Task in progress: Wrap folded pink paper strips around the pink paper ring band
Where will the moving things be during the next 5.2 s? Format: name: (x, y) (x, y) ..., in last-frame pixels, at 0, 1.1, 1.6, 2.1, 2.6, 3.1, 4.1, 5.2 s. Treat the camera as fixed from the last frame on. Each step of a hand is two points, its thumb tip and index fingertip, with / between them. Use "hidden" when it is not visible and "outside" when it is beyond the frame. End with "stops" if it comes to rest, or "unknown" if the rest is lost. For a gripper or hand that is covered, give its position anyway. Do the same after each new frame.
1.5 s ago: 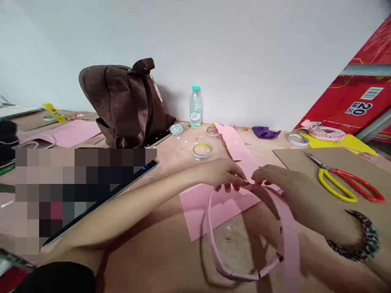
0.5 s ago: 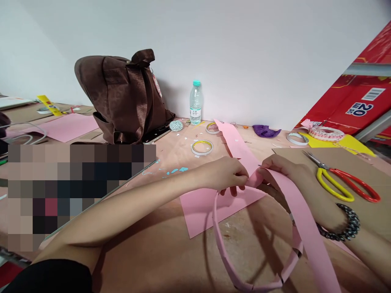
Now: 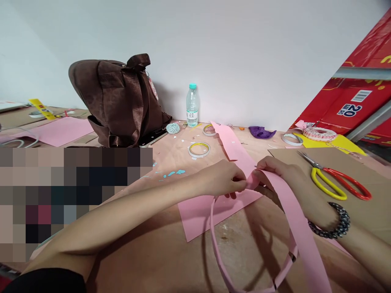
pink paper-wrapped cardboard ring: (253, 239) (245, 176) (270, 175) (266, 181) (253, 178) (265, 156) (271, 189) (267, 186)
long folded pink paper strip: (299, 224) (327, 65) (309, 236) (337, 215) (324, 219) (214, 182) (247, 166) (285, 210)
left hand: (247, 186)/(240, 196) (241, 149)/(236, 156) (249, 173)/(250, 172) (249, 177)/(254, 177) (269, 191)/(253, 174) (263, 159)/(248, 176) (257, 178)/(251, 179) (268, 186)/(261, 185)
right hand: (259, 181)/(262, 183) (262, 161)/(261, 161) (277, 182)/(271, 189) (265, 176)/(267, 173) (266, 184)/(265, 174) (260, 164)/(262, 170) (255, 181)/(252, 185) (288, 216)/(310, 229)

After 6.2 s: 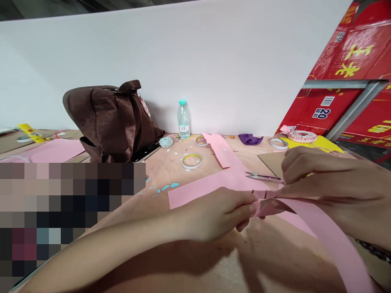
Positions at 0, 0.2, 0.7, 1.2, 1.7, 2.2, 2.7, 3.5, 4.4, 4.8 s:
pink paper-wrapped cardboard ring: (263, 203) (269, 206) (266, 202) (228, 170) (254, 178) (248, 175) (245, 172) (264, 189) (258, 186) (252, 173)
long folded pink paper strip: (324, 228) (310, 229) (301, 186) (220, 146) (291, 191) (282, 218) (293, 218) (282, 171) (253, 150) (230, 144)
left hand: (258, 208)/(248, 231) (257, 217)/(250, 235) (264, 215)/(235, 224) (231, 158)/(232, 177) (246, 179)/(237, 201) (247, 177)/(229, 185) (243, 173)/(240, 187) (257, 195)/(253, 213) (255, 193)/(248, 206) (242, 172)/(235, 191)
right hand: (290, 200)/(281, 205) (265, 187)/(271, 196) (251, 184)/(263, 190) (253, 174)/(255, 173) (243, 183)/(254, 196) (248, 177)/(252, 193) unknown

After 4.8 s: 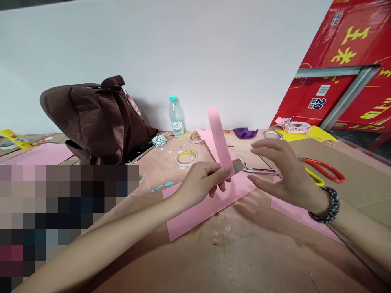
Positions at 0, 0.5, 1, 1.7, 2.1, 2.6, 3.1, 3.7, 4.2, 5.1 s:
pink paper-wrapped cardboard ring: (243, 168) (253, 192) (252, 183) (229, 190) (237, 203) (248, 202) (240, 204) (253, 191) (262, 205) (251, 194)
long folded pink paper strip: (220, 140) (238, 173) (260, 210) (281, 225) (275, 228) (257, 168) (257, 171) (246, 163) (243, 178) (254, 208)
left hand: (233, 169)/(227, 188) (245, 183)/(240, 211) (243, 186)/(238, 179) (238, 175)/(233, 188) (247, 186)/(239, 207) (245, 193)/(250, 220) (264, 212)/(251, 223) (253, 199)/(252, 210) (246, 197)/(234, 215) (246, 187)/(244, 191)
right hand: (252, 175)/(250, 160) (241, 190)/(234, 188) (238, 185)/(239, 200) (273, 167)/(258, 170) (261, 197)/(251, 205) (258, 181)/(259, 191) (260, 185)/(262, 197) (250, 205)/(244, 168) (245, 197)/(237, 174) (242, 185)/(239, 194)

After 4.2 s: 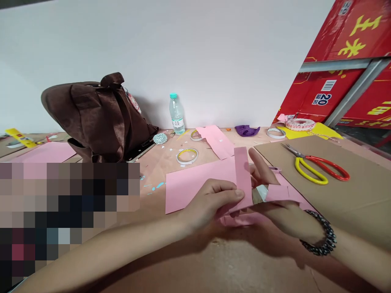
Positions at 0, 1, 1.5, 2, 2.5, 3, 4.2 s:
pink paper-wrapped cardboard ring: (263, 203) (252, 192) (241, 194) (250, 194) (255, 195) (257, 182) (256, 200)
long folded pink paper strip: (243, 176) (255, 206) (263, 204) (269, 218) (252, 184) (241, 178) (246, 191)
left hand: (246, 195)/(234, 213) (246, 185)/(244, 189) (243, 179)/(235, 197) (251, 191)/(240, 210) (246, 190)/(248, 215) (243, 187)/(237, 212) (243, 195)/(244, 188)
right hand: (246, 195)/(237, 172) (243, 183)/(239, 193) (263, 199)/(249, 180) (267, 190)/(259, 173) (249, 190)/(249, 194) (254, 201)/(256, 206) (240, 188)/(242, 188)

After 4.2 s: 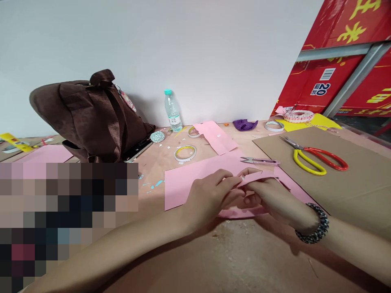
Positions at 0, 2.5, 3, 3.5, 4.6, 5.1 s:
pink paper-wrapped cardboard ring: (254, 194) (244, 207) (244, 209) (247, 200) (255, 209) (255, 212)
long folded pink paper strip: (243, 186) (235, 198) (236, 200) (235, 192) (238, 189) (237, 189)
left hand: (240, 190)/(241, 182) (236, 198)/(238, 191) (237, 200)/(239, 193) (234, 190)/(233, 184) (233, 189)/(240, 191) (233, 191)/(240, 193)

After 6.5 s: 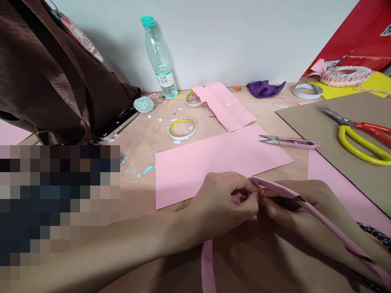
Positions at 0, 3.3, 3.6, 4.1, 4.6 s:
pink paper-wrapped cardboard ring: (287, 228) (317, 228) (314, 223) (312, 228) (305, 223)
long folded pink paper strip: (259, 190) (255, 180) (258, 186) (258, 193) (250, 184)
left hand: (250, 197)/(259, 202) (264, 182)/(272, 185) (261, 189)/(264, 169) (264, 202)/(268, 178) (262, 189)/(256, 192)
right hand: (261, 201)/(270, 217) (264, 189)/(259, 184) (266, 192)/(261, 188) (270, 186)/(289, 203) (291, 198)/(314, 215)

